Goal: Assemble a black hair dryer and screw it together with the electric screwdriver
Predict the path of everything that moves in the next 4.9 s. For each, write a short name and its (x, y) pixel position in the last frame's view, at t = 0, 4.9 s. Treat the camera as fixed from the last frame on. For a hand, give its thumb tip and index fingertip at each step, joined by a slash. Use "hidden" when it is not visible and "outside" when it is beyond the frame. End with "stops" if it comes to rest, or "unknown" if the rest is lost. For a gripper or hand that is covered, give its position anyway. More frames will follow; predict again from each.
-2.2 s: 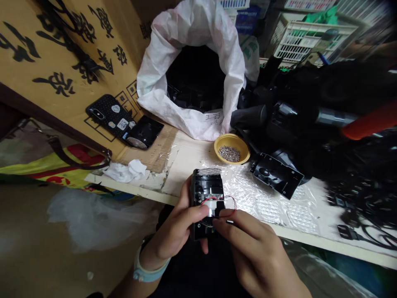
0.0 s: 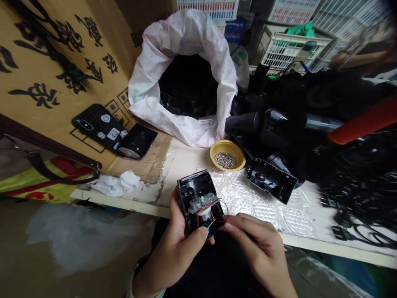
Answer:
black cylindrical dryer housing: (200, 204) (225, 223)
right hand: (227, 225)/(218, 228) (224, 225)/(227, 178)

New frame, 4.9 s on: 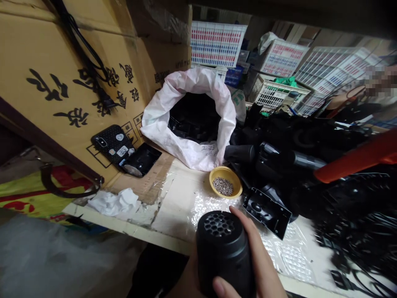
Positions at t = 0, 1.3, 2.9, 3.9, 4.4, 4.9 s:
black cylindrical dryer housing: (225, 255) (220, 262) outside (253, 288) (229, 256) (204, 232)
right hand: (224, 257)/(227, 206) (222, 264)/(228, 209) outside/(232, 269) (289, 255)/(233, 225) (245, 202)/(232, 212) (223, 186)/(218, 191)

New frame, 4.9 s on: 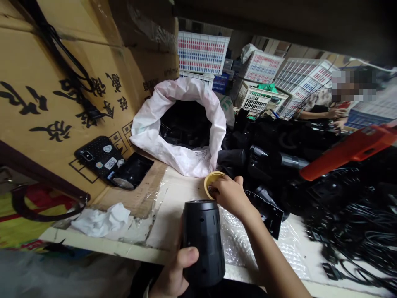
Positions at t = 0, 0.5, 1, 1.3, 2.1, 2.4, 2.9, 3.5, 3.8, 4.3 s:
black cylindrical dryer housing: (203, 243) (206, 243) (207, 248) (207, 252) (204, 254) (199, 253) stops
left hand: (195, 247)/(209, 224) (196, 243)/(189, 204) (200, 250)/(193, 205) (201, 256)/(195, 206) (196, 260)/(190, 208) (189, 257)/(206, 217) (184, 254)/(209, 224) (182, 259)/(215, 242) (184, 257)/(204, 208) (184, 259)/(207, 212)
right hand: (218, 191)/(215, 196) (215, 206)/(219, 208) (212, 228)/(221, 231) (208, 232)/(214, 227) (213, 187)/(212, 194) (217, 192)/(211, 191) (217, 225)/(223, 228) (213, 227)/(221, 224) (219, 190)/(218, 195) (221, 187)/(217, 191)

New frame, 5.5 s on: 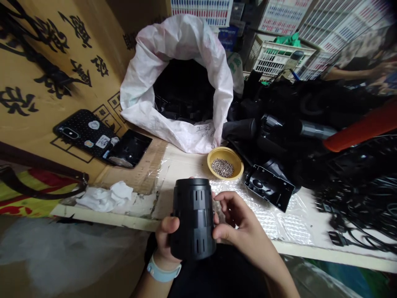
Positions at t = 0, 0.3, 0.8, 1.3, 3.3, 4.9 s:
black cylindrical dryer housing: (193, 219) (189, 224) (191, 226) (194, 223) hidden (206, 220)
left hand: (179, 217)/(211, 208) (171, 227)/(191, 182) (177, 234)/(195, 182) (180, 227)/(199, 187) unknown
right hand: (208, 231)/(214, 205) (220, 184)/(217, 187) (220, 167)/(217, 168) (220, 164)/(219, 169) (378, 139)/(394, 131) unknown

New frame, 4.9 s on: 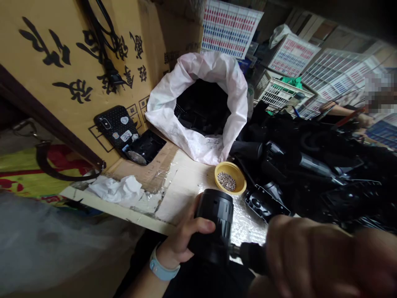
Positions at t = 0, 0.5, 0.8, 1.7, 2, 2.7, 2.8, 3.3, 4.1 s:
black cylindrical dryer housing: (212, 224) (212, 220) (212, 218) (212, 216) (213, 219) (213, 229) (213, 230) (212, 228) (204, 222)
red electric screwdriver: (329, 267) (291, 255) (296, 249) (322, 264) (303, 251) (383, 242) (374, 237) (344, 253) (387, 265)
right hand: outside/(370, 284) (283, 288)/outside (306, 264)/(289, 283) outside/(301, 277) outside/(328, 294) (351, 223)/(377, 212) (324, 214)/(345, 205) (304, 235)/(319, 240) (371, 249)/(374, 227)

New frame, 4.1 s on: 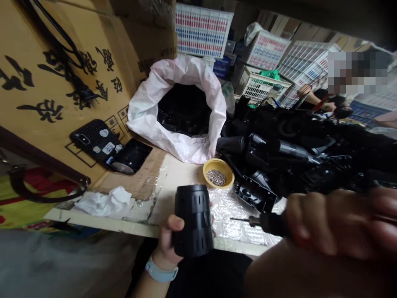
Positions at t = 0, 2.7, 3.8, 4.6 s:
black cylindrical dryer housing: (193, 220) (169, 203) (175, 207) (153, 203)
red electric screwdriver: (341, 228) (348, 151) stops
black U-shaped bracket: hidden (205, 118) (192, 201) (159, 187)
left hand: (185, 226)/(208, 204) (156, 203)/(163, 194) (156, 204)/(159, 184) (136, 199)/(164, 195)
right hand: (313, 215)/(315, 197) (195, 127)/(204, 132) (196, 202)/(202, 207) (172, 204)/(180, 193)

